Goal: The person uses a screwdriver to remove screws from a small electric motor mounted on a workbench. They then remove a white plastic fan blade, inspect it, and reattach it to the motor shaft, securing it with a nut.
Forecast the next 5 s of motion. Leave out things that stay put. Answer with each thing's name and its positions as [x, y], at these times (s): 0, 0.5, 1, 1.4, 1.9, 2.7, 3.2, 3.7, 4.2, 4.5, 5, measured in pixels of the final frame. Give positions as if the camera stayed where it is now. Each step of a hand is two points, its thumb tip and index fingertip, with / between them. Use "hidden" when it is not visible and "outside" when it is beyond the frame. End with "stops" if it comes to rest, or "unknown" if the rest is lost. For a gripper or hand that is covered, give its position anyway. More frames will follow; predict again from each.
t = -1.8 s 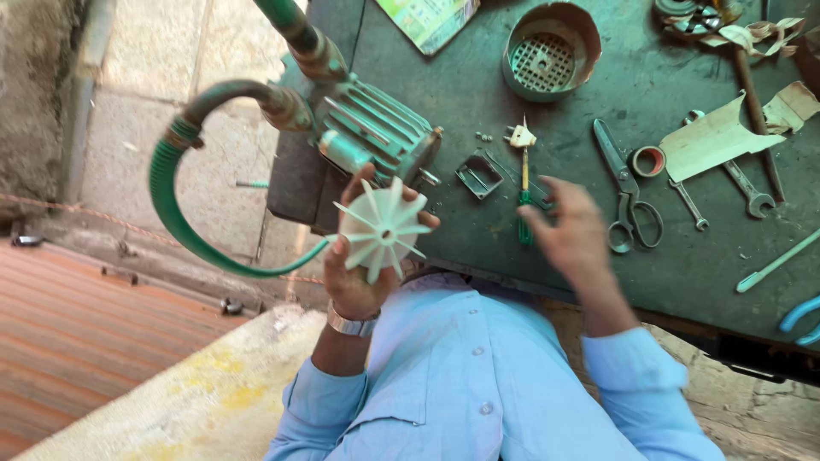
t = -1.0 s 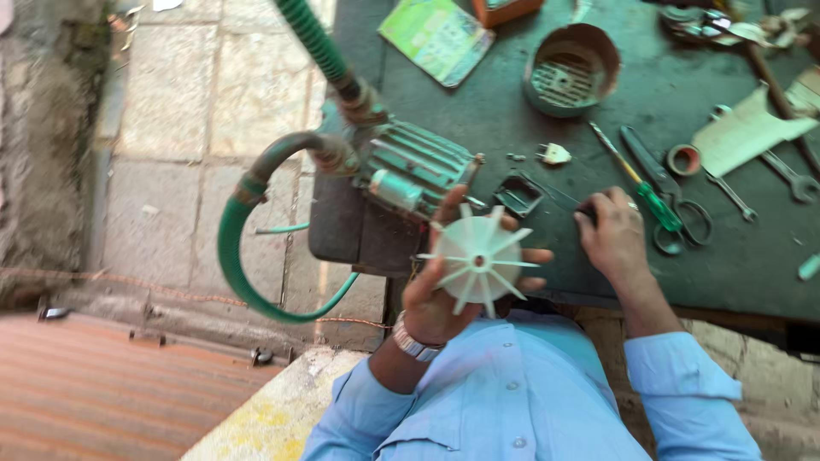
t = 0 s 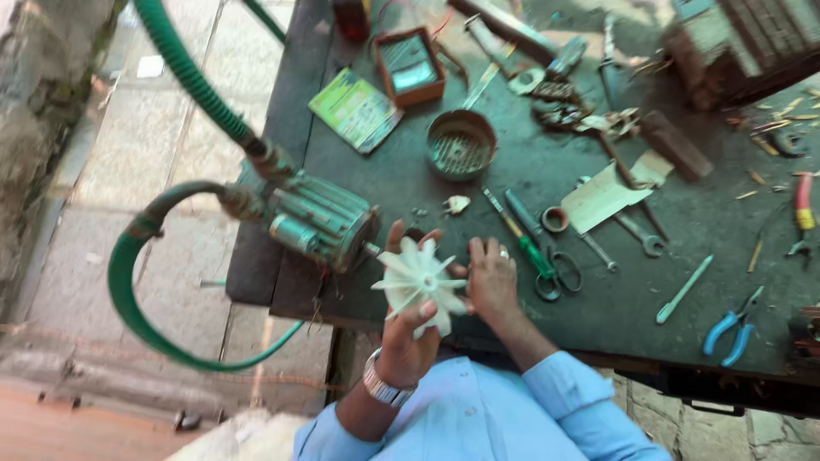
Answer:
white plastic fan: [422, 284] [433, 304] [436, 306] [464, 331] [458, 309] [451, 280] stops
thin dark metal blade: [456, 246] [466, 255] [510, 273] [502, 303] [517, 289] hidden hidden hidden hidden hidden hidden
left hand: [430, 309]/[403, 226] [431, 324]/[414, 256] [426, 347]/[428, 270] [452, 354]/[463, 302] [406, 295]/[451, 258] [425, 273]/[443, 238] [425, 278]/[437, 240] [428, 282]/[434, 250] stops
right hand: [472, 268]/[472, 252] [476, 278]/[481, 257] [511, 291]/[508, 283] [479, 327]/[475, 288] [488, 301]/[487, 277] [505, 330]/[495, 323] [485, 313]/[486, 302] [476, 302]/[480, 305] [482, 300]/[484, 292] [474, 299]/[477, 294] [475, 305]/[472, 299]

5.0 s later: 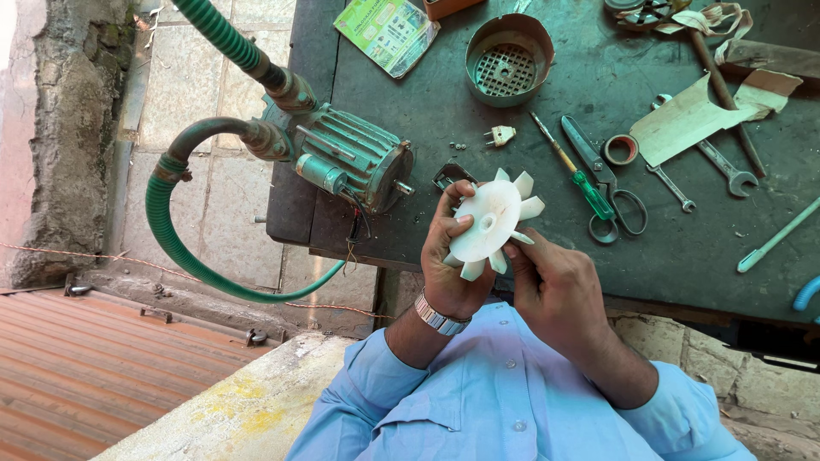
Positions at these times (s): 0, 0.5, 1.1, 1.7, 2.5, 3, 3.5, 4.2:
left hand: [462, 220]/[468, 190] [468, 217]/[483, 184] [469, 219]/[477, 185] [471, 214]/[486, 186] [469, 213]/[475, 179] [462, 217]/[464, 184] stops
right hand: [510, 248]/[507, 242] [524, 260]/[508, 263] [513, 246]/[516, 238] [521, 263]/[511, 257] [527, 247]/[530, 223] [519, 255]/[521, 247] [513, 245]/[514, 241] [508, 250]/[513, 275]

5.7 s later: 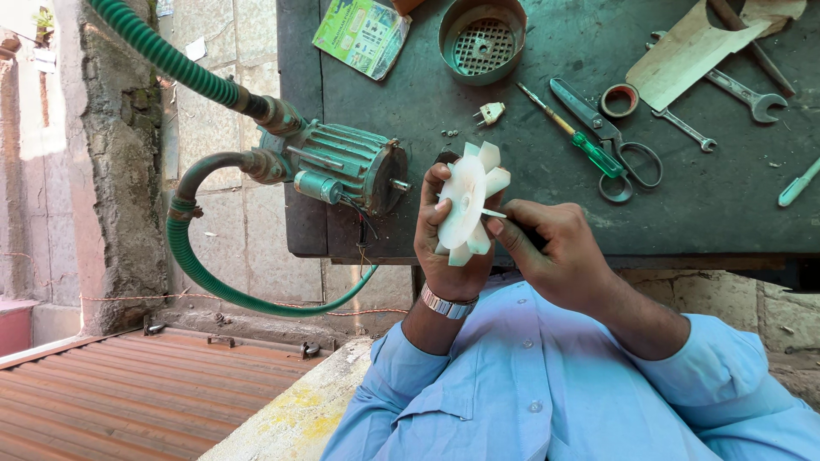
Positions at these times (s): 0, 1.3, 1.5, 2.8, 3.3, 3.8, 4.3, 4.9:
white plastic fan: [469, 204] [465, 206] [443, 202] [538, 259] [452, 193] [333, 243] [358, 269] [286, 230]
thin dark metal blade: [523, 230] [527, 213] [543, 206] [595, 201] [618, 145] [557, 175] [566, 180] [566, 180]
left hand: [442, 204]/[446, 169] [438, 208]/[429, 170] [423, 212]/[393, 171] [464, 202]/[558, 211] [382, 201]/[450, 167] [284, 289]/[321, 222] [313, 304]/[349, 249] [229, 250]/[283, 210]
right hand: [495, 224]/[502, 234] [519, 218]/[510, 189] [534, 218]/[524, 188] [577, 236]/[554, 230] [596, 156]/[590, 120] [558, 179]/[554, 163] [422, 180]/[434, 182] [402, 184]/[417, 199]

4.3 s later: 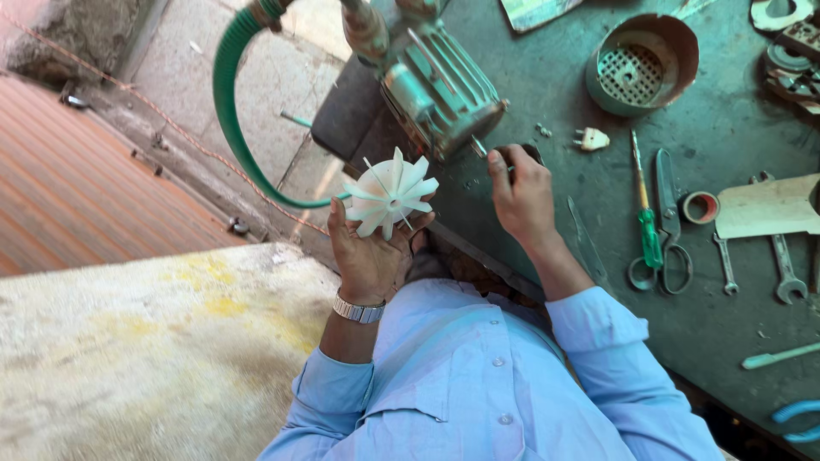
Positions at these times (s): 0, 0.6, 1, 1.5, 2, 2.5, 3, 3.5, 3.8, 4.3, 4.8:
white plastic fan: [391, 196] [349, 110] [396, 95] [486, 120] [499, 126] [493, 132] [490, 157] [483, 136] stops
green electric pump motor: [439, 90] [420, 85] [439, 83] [439, 83] [439, 83] [439, 83] [439, 83] [438, 87] [440, 91] stops
left hand: [329, 199]/[391, 172] [280, 86]/[354, 88] [326, 69]/[402, 70] [442, 115]/[479, 113] [475, 156]/[491, 129] [478, 166]/[487, 131] [445, 196]/[474, 151] [429, 42]/[434, 12] [450, 33]/[446, 34] [445, 24]/[429, 33] [442, 22]/[427, 29]
right hand: [495, 157]/[498, 166] [469, 148]/[469, 170] [481, 167]/[490, 154] [520, 171]/[531, 154] [487, 155]/[514, 124] [486, 160]/[511, 134] [488, 185]/[512, 151] [472, 154]/[493, 128] [470, 153]/[494, 126] [475, 152]/[498, 128] [475, 153]/[499, 131]

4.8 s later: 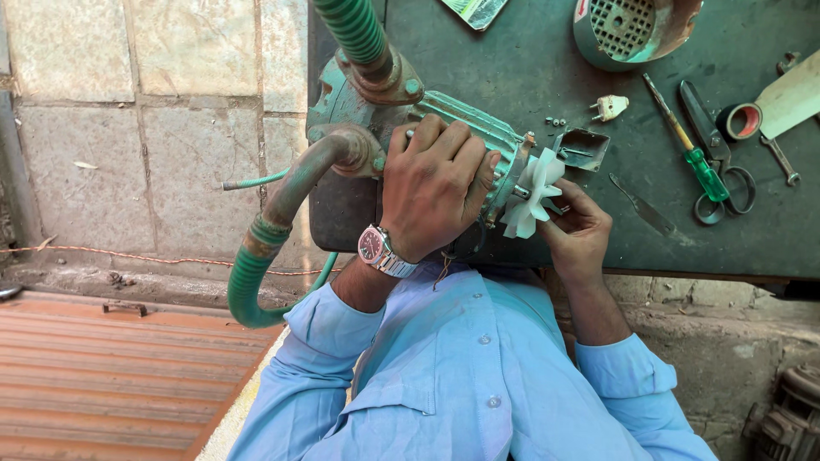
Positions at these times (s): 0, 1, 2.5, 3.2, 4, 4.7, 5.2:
white plastic fan: [534, 193] [533, 195] [537, 183] [547, 176] [559, 167] [550, 174] [536, 186]
left hand: [499, 156]/[475, 163] [506, 154]/[480, 161] [506, 147]/[485, 156] [511, 150]/[490, 159] [509, 148]/[489, 155] [510, 152]/[491, 156] [516, 150]/[497, 155]
right hand: [532, 213]/[546, 178] [572, 198]/[575, 178] [585, 155]/[563, 152] [595, 160]/[580, 146] [675, 179]/[670, 163] [583, 187]/[568, 129] [578, 197]/[558, 140]

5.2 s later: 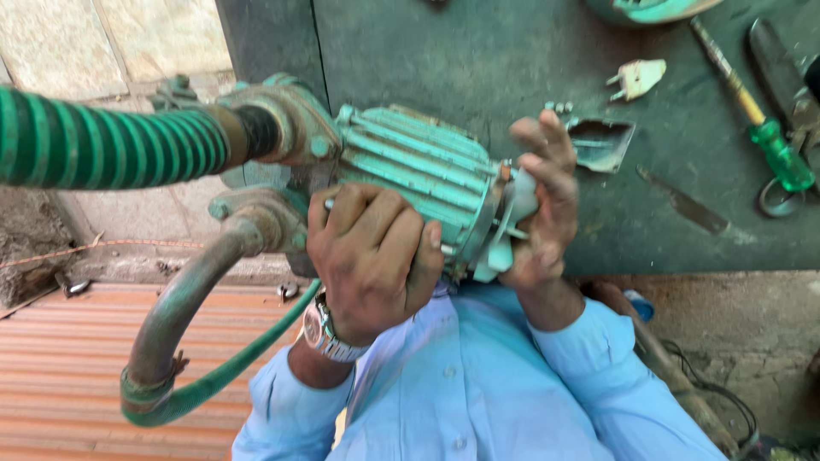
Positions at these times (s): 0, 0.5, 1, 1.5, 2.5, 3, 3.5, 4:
green electric pump motor: [416, 183] [414, 179] [417, 185] [419, 188] [415, 193] [411, 193] [403, 201] [400, 234]
left hand: [443, 224]/[421, 231] [438, 223]/[414, 232] [438, 223]/[416, 235] [442, 220]/[416, 235] [437, 221]/[410, 241] [431, 222]/[405, 244] [429, 231]/[401, 250] [421, 256]/[393, 276]
right hand: [553, 253]/[523, 170] [552, 248]/[515, 153] [653, 241]/[639, 150] [633, 253]/[615, 161] [606, 277]/[582, 189] [584, 261]/[560, 187] [644, 181]/[650, 169] [588, 168]/[594, 159]

